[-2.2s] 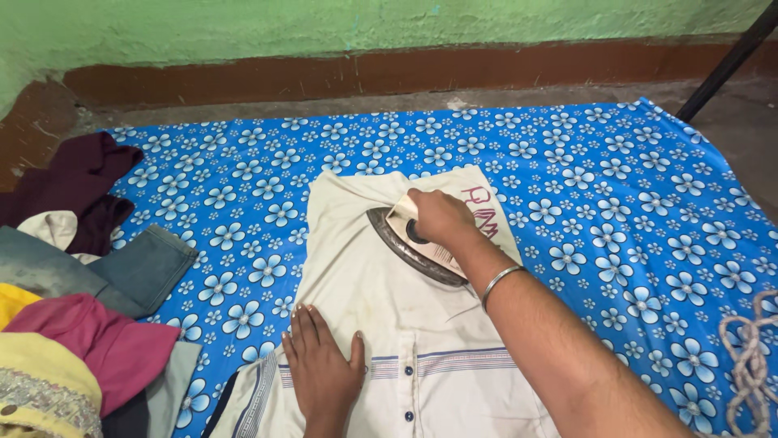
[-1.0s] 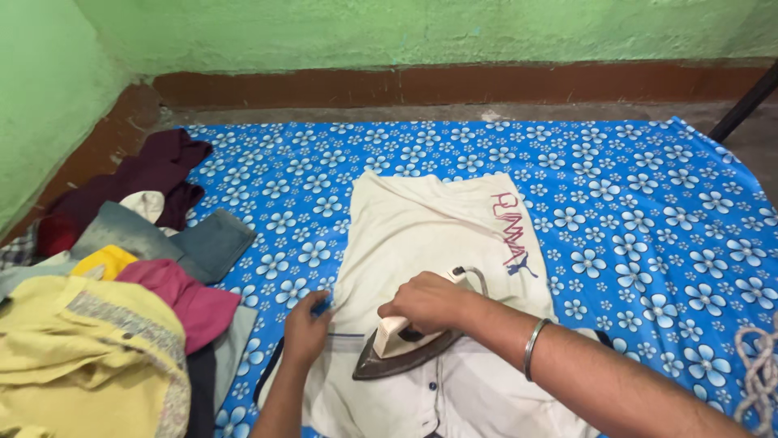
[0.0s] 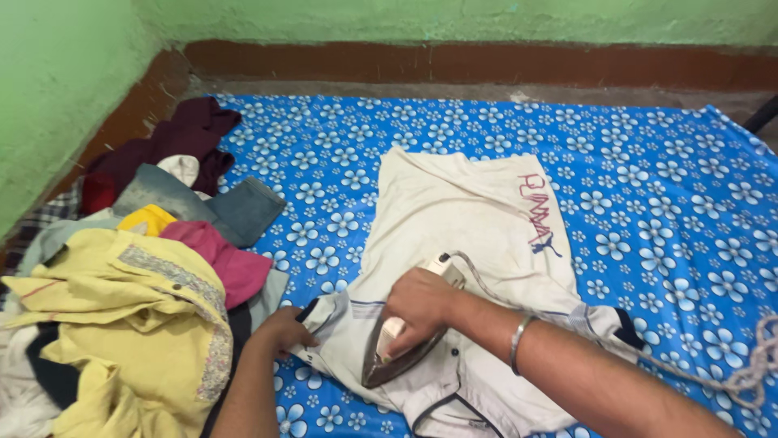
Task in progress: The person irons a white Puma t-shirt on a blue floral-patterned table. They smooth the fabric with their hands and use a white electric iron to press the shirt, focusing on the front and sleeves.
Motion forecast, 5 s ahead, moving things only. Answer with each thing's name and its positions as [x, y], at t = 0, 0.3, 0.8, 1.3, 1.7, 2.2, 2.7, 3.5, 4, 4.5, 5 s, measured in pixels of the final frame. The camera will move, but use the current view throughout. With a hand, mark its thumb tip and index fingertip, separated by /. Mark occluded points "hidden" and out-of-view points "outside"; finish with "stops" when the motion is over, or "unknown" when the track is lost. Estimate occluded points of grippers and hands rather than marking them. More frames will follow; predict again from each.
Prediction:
white electric iron: [413, 326] [417, 316] [428, 309] [414, 308] [414, 313] [395, 315] [397, 315] [421, 298] [447, 277] [483, 258] [530, 265]
left hand: [317, 342]/[309, 322] [312, 335]/[301, 317] [361, 332]/[345, 299] [349, 381]/[340, 298] [356, 379]/[331, 292] [354, 378]/[331, 287] [352, 375]/[330, 285] [349, 378]/[330, 295] [349, 380]/[332, 295] [427, 315]/[399, 280] [475, 334]/[440, 294]
right hand: [393, 351]/[397, 321] [386, 335]/[397, 309] [397, 327]/[412, 302] [381, 320]/[396, 296] [378, 326]/[394, 302] [351, 328]/[373, 303] [361, 335]/[375, 308] [387, 317]/[399, 289] [424, 293]/[430, 268] [448, 254]/[468, 238] [497, 265]/[514, 246]

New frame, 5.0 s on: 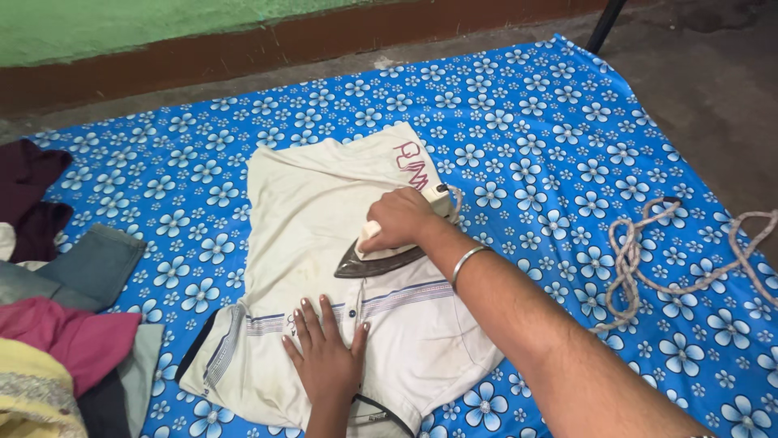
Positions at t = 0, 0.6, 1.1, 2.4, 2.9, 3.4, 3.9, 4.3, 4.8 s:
white electric iron: [396, 240] [408, 245] [408, 233] [418, 310] [419, 299] [417, 267] [415, 291] [406, 241] [400, 239]
left hand: [363, 325]/[319, 298] [457, 350]/[457, 342] [405, 305]/[392, 296] [358, 290]/[328, 256] [381, 256]/[383, 238] [366, 246]/[363, 239] [354, 307]/[335, 278] [351, 310]/[330, 283] [352, 314]/[334, 282]
right hand: [363, 251]/[379, 225] [387, 260]/[395, 237] [376, 240]/[384, 214] [425, 343]/[416, 316] [425, 335]/[415, 311] [408, 297]/[402, 274] [411, 321]/[398, 292] [378, 257]/[381, 228] [365, 244]/[381, 221]

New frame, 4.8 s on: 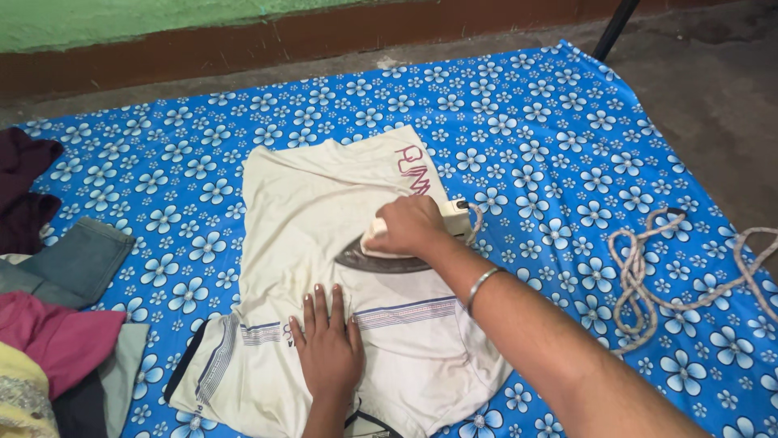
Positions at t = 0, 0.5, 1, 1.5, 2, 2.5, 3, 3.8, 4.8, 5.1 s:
white electric iron: [405, 242] [385, 242] [381, 232] [372, 240] [372, 253] [367, 256] [356, 248] [321, 254] [359, 255] [355, 220]
white Puma t-shirt: [351, 273] [351, 273] [351, 273] [351, 273] [351, 273] [339, 278] stops
left hand: [352, 318]/[335, 284] [355, 313]/[333, 281] [360, 312]/[318, 279] [358, 307]/[309, 273] [328, 297]/[295, 274] [229, 268]/[215, 264] [301, 275]/[263, 257] [286, 287]/[240, 263] [290, 287]/[243, 259] [286, 284]/[253, 258]
right hand: [369, 246]/[385, 223] [357, 245]/[377, 223] [340, 227]/[363, 210] [341, 231]/[363, 216] [340, 251]/[361, 230] [339, 257]/[354, 238] [327, 243]/[348, 226] [289, 254]/[309, 234] [325, 249]/[349, 232] [326, 210]/[345, 198]

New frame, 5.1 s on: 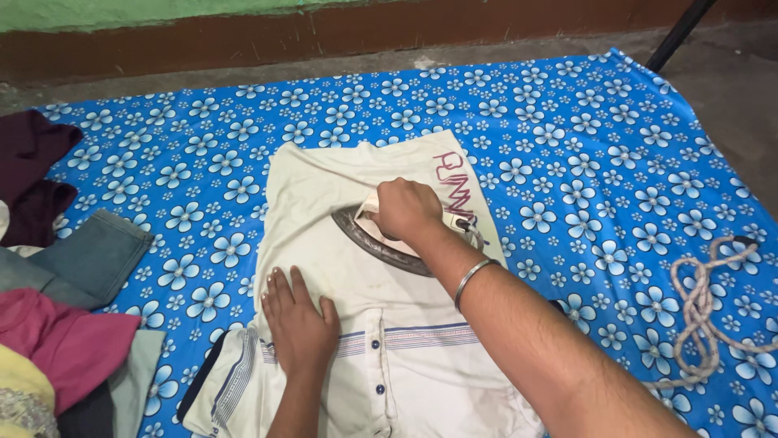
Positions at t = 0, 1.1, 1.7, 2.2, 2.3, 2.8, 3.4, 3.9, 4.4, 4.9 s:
white electric iron: [399, 235] [415, 247] [430, 216] [441, 236] [436, 222] [420, 251] [397, 243] [383, 228] [366, 237] [362, 252]
left hand: [323, 299]/[290, 269] [365, 263]/[330, 237] [364, 261]/[329, 235] [365, 261]/[330, 235] [364, 262]/[329, 235] [360, 265]/[327, 241] [348, 266]/[327, 242] [288, 207]/[259, 207] [263, 191]/[263, 188] [300, 222]/[265, 212]
right hand: [369, 223]/[389, 211] [398, 231]/[408, 221] [421, 197]/[428, 189] [431, 218]/[439, 208] [425, 206]/[434, 196] [405, 246]/[412, 229] [379, 234]/[385, 218] [367, 215]/[374, 204] [352, 224]/[360, 213] [342, 242]/[350, 227]

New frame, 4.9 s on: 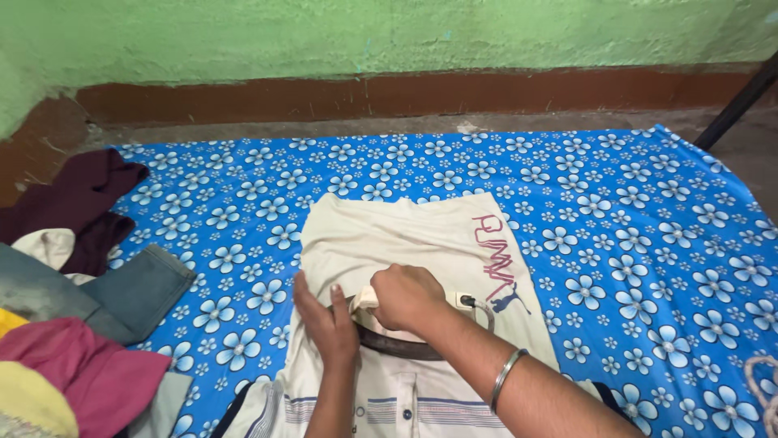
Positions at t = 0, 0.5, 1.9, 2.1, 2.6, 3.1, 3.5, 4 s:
white electric iron: [399, 325] [409, 271] [478, 274] [474, 277] [497, 324] [476, 293] [479, 266] [467, 254]
white Puma t-shirt: [410, 355] [410, 355] [410, 355] [410, 355] [419, 328] [406, 328] [415, 344] [408, 350]
left hand: [336, 285]/[302, 271] [365, 287]/[339, 265] [374, 295]/[343, 267] [373, 297]/[342, 269] [458, 218]/[453, 193] [473, 189]/[466, 173] [377, 231]/[366, 222] [320, 206]/[306, 198]
right hand: [379, 312]/[387, 296] [392, 253]/[406, 244] [466, 251]/[477, 244] [466, 256]/[472, 249] [489, 312]/[489, 308] [456, 261]/[457, 261] [465, 238]/[472, 235] [458, 226]/[463, 222]

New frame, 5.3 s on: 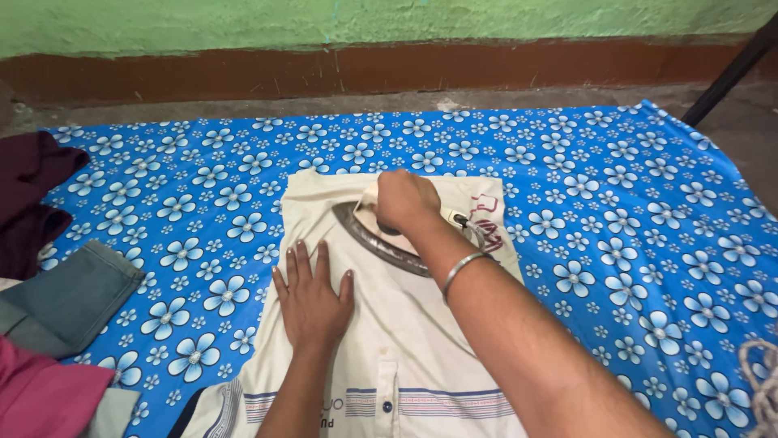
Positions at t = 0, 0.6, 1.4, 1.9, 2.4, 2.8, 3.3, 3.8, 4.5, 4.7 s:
white electric iron: [396, 236] [449, 242] [440, 230] [399, 257] [384, 249] [391, 248] [372, 274] [358, 274] [364, 289] [376, 308]
left hand: [348, 274]/[317, 241] [345, 276]/[317, 242] [345, 277]/[316, 242] [345, 279]/[316, 245] [352, 291]/[312, 249] [355, 327]/[311, 273] [327, 322]/[293, 280] [309, 322]/[290, 285] [295, 323]/[282, 280] [294, 324]/[281, 281]
right hand: [373, 214]/[389, 200] [440, 217]/[448, 206] [419, 205]/[436, 191] [381, 244]/[384, 223] [367, 236]/[375, 216] [369, 238]/[377, 219] [352, 270]/[355, 243] [339, 261]/[352, 241] [349, 276]/[359, 259] [362, 303]/[369, 282]

